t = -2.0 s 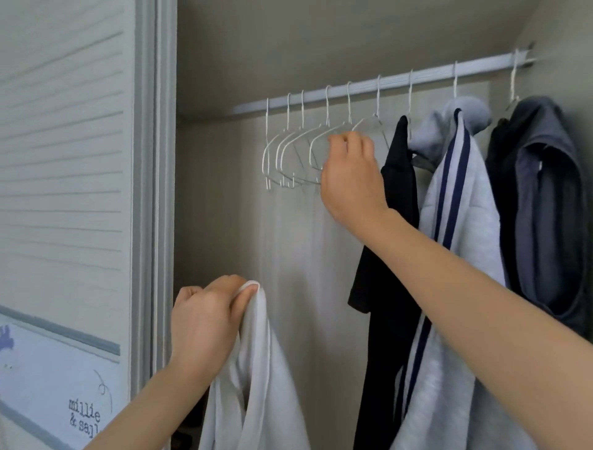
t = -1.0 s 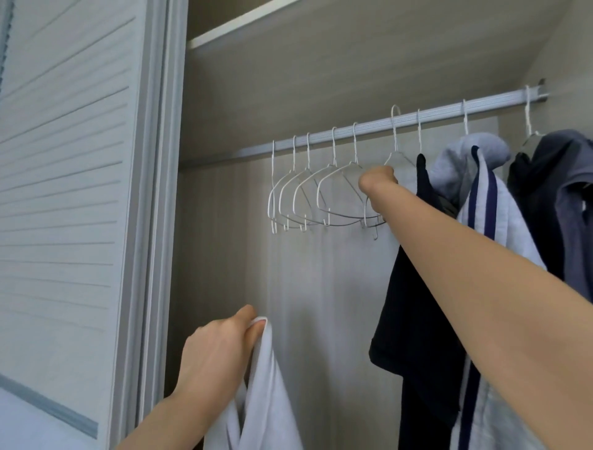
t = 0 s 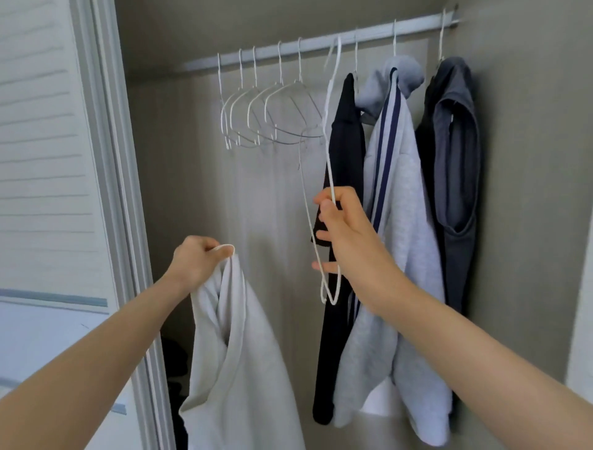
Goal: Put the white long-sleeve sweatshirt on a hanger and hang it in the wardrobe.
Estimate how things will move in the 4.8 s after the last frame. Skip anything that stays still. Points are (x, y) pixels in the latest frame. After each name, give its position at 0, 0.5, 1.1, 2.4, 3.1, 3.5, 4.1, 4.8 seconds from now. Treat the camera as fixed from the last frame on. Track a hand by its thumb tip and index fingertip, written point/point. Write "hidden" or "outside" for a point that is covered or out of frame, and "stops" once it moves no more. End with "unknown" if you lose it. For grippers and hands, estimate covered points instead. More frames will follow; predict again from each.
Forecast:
white long-sleeve sweatshirt: (243, 371) (232, 448) (250, 441) (216, 449) outside outside (229, 422) (234, 407)
white wire hanger: (326, 181) (325, 314) (277, 343) (219, 319) (154, 338) (205, 345) (216, 290) (214, 286)
left hand: (232, 243)/(220, 262) (224, 287)/(214, 298) (252, 279)/(255, 291) (199, 285)/(173, 307) (131, 296)/(99, 325) (198, 308)/(168, 326) (116, 291)/(87, 324) (153, 278)/(135, 294)
right hand: (324, 197)/(311, 201) (376, 315)/(358, 330) (311, 358)/(318, 378) (326, 370)/(331, 373) (301, 333)/(304, 339) (260, 299)/(265, 310) (301, 283)/(301, 294) (294, 271)/(295, 288)

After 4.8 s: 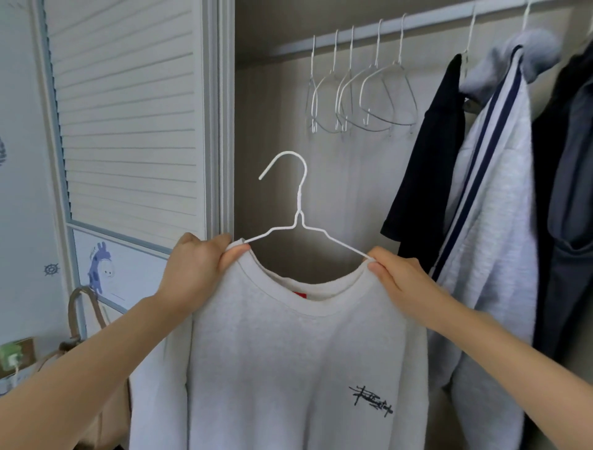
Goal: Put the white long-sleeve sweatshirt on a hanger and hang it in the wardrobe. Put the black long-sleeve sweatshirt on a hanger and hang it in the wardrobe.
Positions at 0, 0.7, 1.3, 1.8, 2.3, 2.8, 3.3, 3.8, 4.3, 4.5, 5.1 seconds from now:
white long-sleeve sweatshirt: (292, 376) (361, 289) (390, 283) (389, 210) (398, 197) (397, 237) (357, 304) (357, 304) hidden hidden hidden
white wire hanger: (299, 260) (353, 139) (424, 71) (434, 59) (424, 77) (417, 90) (411, 83) hidden hidden hidden hidden
left hand: (242, 244)/(224, 256) (313, 213)/(314, 183) (401, 226)/(368, 133) (372, 178)/(364, 177) (386, 179)/(381, 173) (381, 227)/(382, 206) (325, 265)/(325, 256) outside unknown
right hand: (371, 261)/(369, 278) (418, 156)/(406, 169) (399, 74)/(399, 73) (405, 48)/(422, 41) (413, 82)/(426, 67) (400, 129)/(406, 100) (343, 212)/(349, 177) outside/(202, 425) unknown

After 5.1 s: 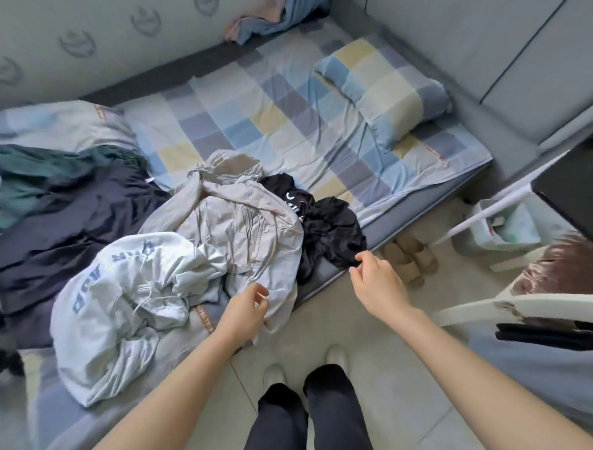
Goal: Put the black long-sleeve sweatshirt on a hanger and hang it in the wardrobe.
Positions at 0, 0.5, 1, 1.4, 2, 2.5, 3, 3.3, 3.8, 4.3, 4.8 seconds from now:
black long-sleeve sweatshirt: (320, 227) (320, 227) (316, 227) (318, 213) (320, 188) (329, 168) (303, 167) (326, 165) (500, 130) outside outside
left hand: (264, 297)/(268, 295) (312, 241)/(311, 232) (321, 243)/(324, 239) (323, 212)/(329, 219) (320, 166)/(316, 165) (313, 124)/(313, 123) (270, 153)/(259, 147) (345, 134)/(328, 99) (462, 19)/(498, 18) unknown
right hand: (354, 266)/(358, 256) (345, 212)/(351, 210) (328, 215)/(326, 207) (337, 201)/(342, 204) (363, 192)/(358, 193) (367, 111)/(365, 131) (370, 77)/(367, 66) outside outside unknown

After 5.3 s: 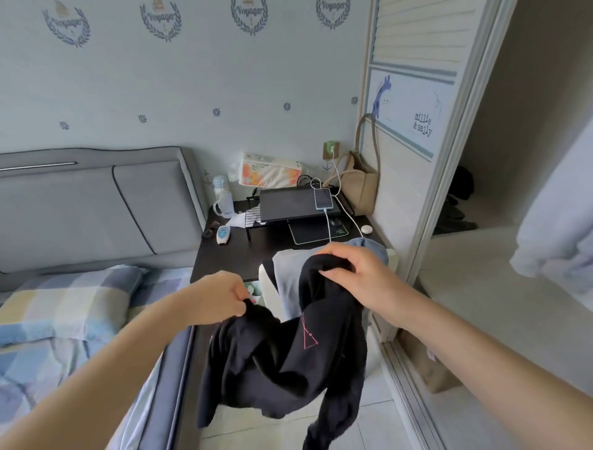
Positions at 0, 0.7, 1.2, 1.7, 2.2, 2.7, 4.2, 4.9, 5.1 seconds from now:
black long-sleeve sweatshirt: (292, 357) (394, 262) (431, 238) (485, 229) (495, 221) (463, 184) (544, 38) (529, 46) (512, 59)
left hand: (241, 312)/(244, 305) (399, 211)/(408, 209) (417, 191)/(437, 180) (487, 205)/(490, 208) (456, 171)/(458, 176) (463, 99)/(451, 110) outside outside outside
right hand: (319, 270)/(308, 266) (425, 248)/(418, 220) (523, 202)/(523, 203) (555, 142)/(536, 131) outside outside outside outside outside

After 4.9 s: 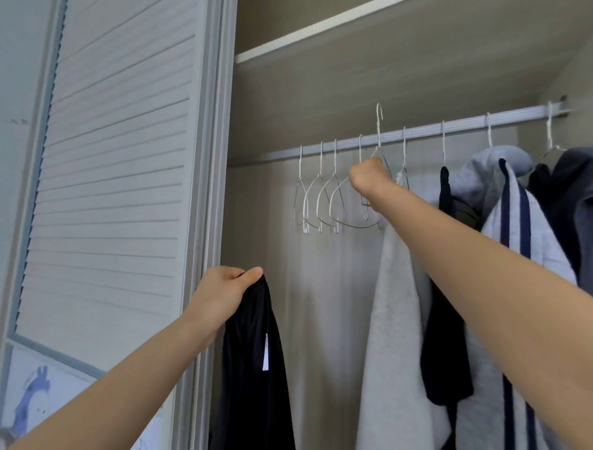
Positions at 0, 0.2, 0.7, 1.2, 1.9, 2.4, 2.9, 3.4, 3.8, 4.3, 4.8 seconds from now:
black long-sleeve sweatshirt: (252, 380) (240, 429) outside outside hidden hidden hidden hidden hidden hidden hidden
white wire hanger: (375, 176) (376, 189) (426, 345) hidden hidden outside outside hidden hidden outside outside
left hand: (260, 266)/(254, 295) (257, 282)/(257, 313) (213, 402)/(201, 439) outside (277, 440)/outside (274, 385)/(252, 437) (202, 405)/outside outside outside outside outside
right hand: (359, 170)/(372, 165) (359, 179)/(365, 178) (374, 322)/(362, 318) unknown

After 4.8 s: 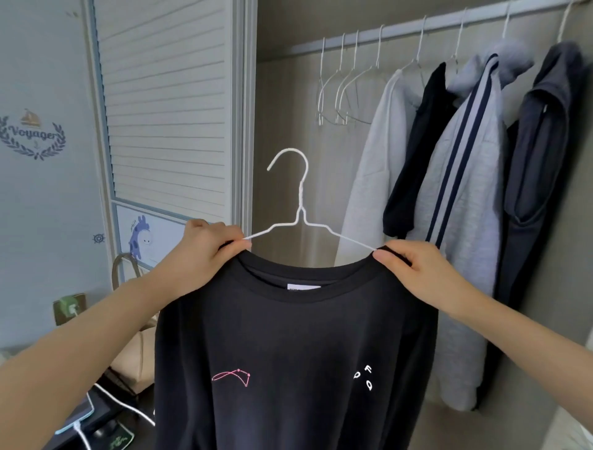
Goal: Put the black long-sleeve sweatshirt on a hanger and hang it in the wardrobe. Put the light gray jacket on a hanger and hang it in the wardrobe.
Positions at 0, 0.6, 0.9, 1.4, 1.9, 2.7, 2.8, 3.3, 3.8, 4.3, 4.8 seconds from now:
black long-sleeve sweatshirt: (296, 366) (321, 312) (352, 269) (306, 230) (313, 192) (344, 169) (344, 173) (327, 201) (321, 217) hidden hidden
white wire hanger: (301, 255) (310, 201) (363, 142) (359, 100) (356, 74) (377, 74) (375, 79) (367, 86) (367, 86) hidden hidden
left hand: (250, 239)/(242, 257) (271, 191)/(275, 190) (329, 215)/(324, 174) (295, 239)/(294, 204) (302, 182)/(310, 166) (329, 164)/(336, 153) (326, 169)/(334, 157) (307, 217)/(317, 194) (206, 320)/(211, 299) outside unknown
right hand: (373, 250)/(381, 274) (392, 215)/(394, 212) (423, 151)/(425, 166) unknown

